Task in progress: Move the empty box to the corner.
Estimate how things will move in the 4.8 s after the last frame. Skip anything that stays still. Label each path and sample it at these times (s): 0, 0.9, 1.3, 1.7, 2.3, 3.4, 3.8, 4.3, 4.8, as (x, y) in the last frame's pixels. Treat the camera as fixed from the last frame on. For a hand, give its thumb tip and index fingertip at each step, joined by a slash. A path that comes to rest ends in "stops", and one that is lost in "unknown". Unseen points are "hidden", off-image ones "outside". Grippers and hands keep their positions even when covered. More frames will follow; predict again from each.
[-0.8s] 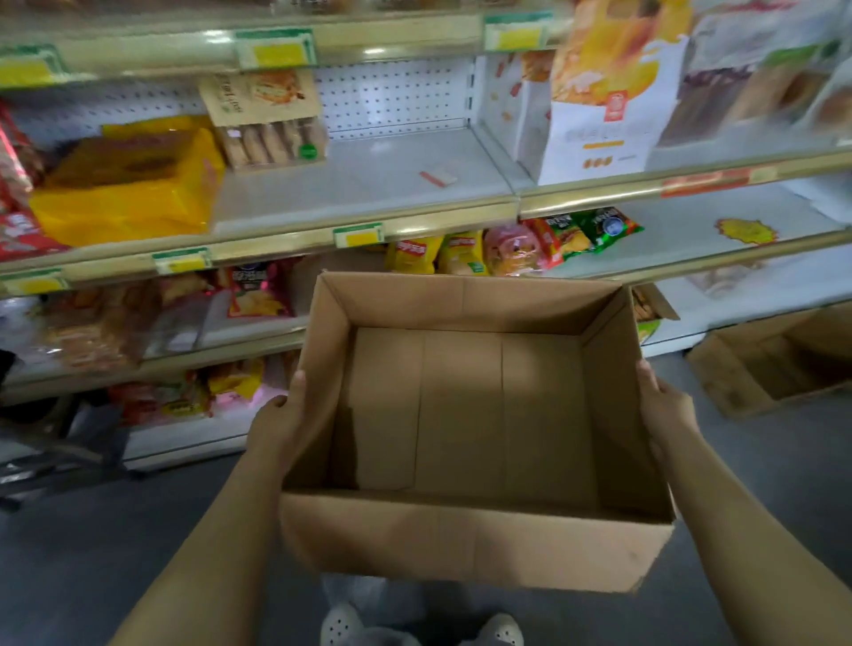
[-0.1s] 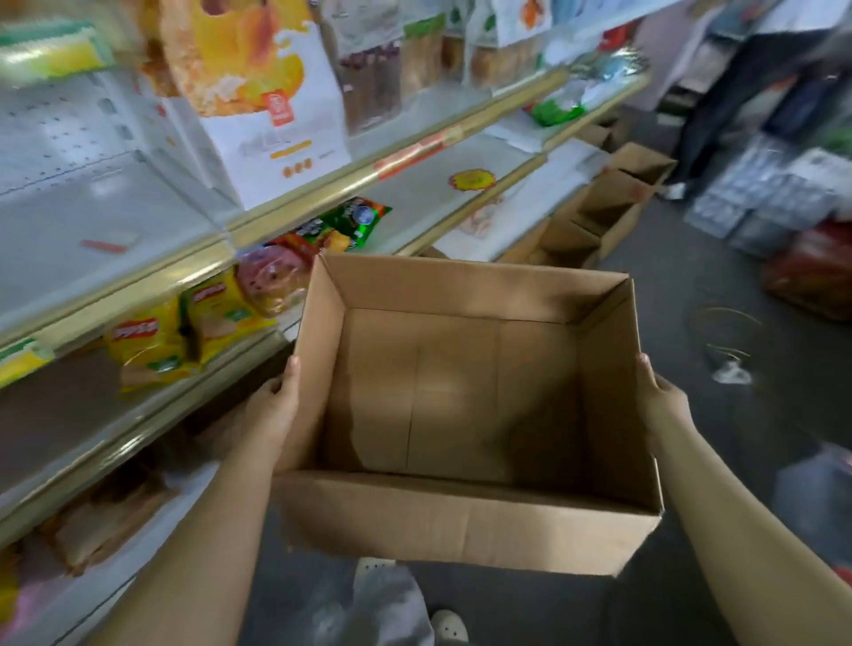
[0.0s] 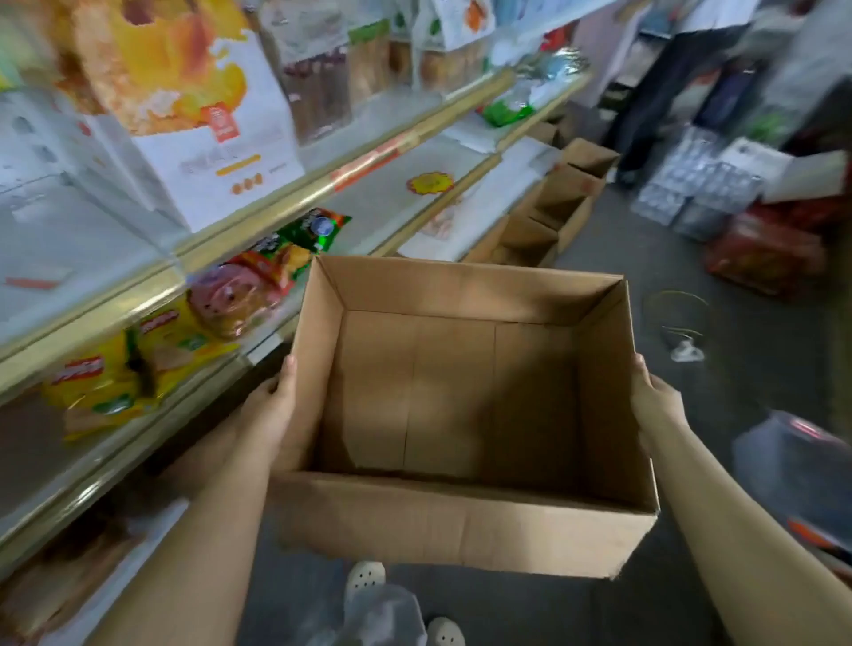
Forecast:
empty brown cardboard box: (462, 413) (655, 410) (739, 435) (798, 471) outside outside outside outside outside
left hand: (288, 353)/(290, 385) (558, 278)/(526, 300) (656, 283)/(617, 304) (742, 310)/(704, 330) outside/(822, 389) outside/(828, 633) outside outside outside
right hand: (645, 351)/(626, 370) outside/(846, 509) outside outside outside outside outside outside outside

